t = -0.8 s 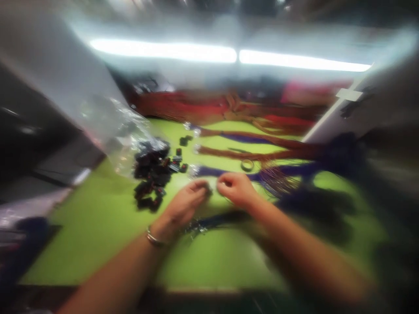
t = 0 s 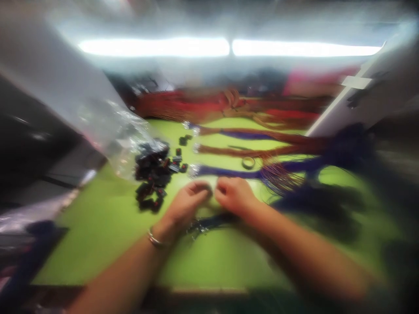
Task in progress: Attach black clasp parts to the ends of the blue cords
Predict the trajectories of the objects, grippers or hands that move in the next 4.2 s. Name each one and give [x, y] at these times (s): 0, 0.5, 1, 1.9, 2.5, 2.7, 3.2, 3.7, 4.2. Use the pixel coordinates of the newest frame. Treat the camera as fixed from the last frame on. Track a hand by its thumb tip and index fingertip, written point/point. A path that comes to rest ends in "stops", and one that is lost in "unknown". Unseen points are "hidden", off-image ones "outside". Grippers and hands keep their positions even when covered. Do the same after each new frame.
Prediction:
single blue cord: [216, 191] [217, 187] [217, 188] [217, 187] [217, 186] [224, 205] stops
single reddish-brown cord: hidden hidden hidden hidden hidden hidden [211, 149] [213, 144] [218, 156]
right hand: [218, 191]/[220, 196] [218, 189]/[219, 192] [220, 190]/[222, 193] [220, 190]/[222, 194] [219, 187]/[218, 192] [219, 164]/[216, 168] [211, 149]/[214, 152] [215, 144]/[214, 147] [218, 160]/[215, 161]

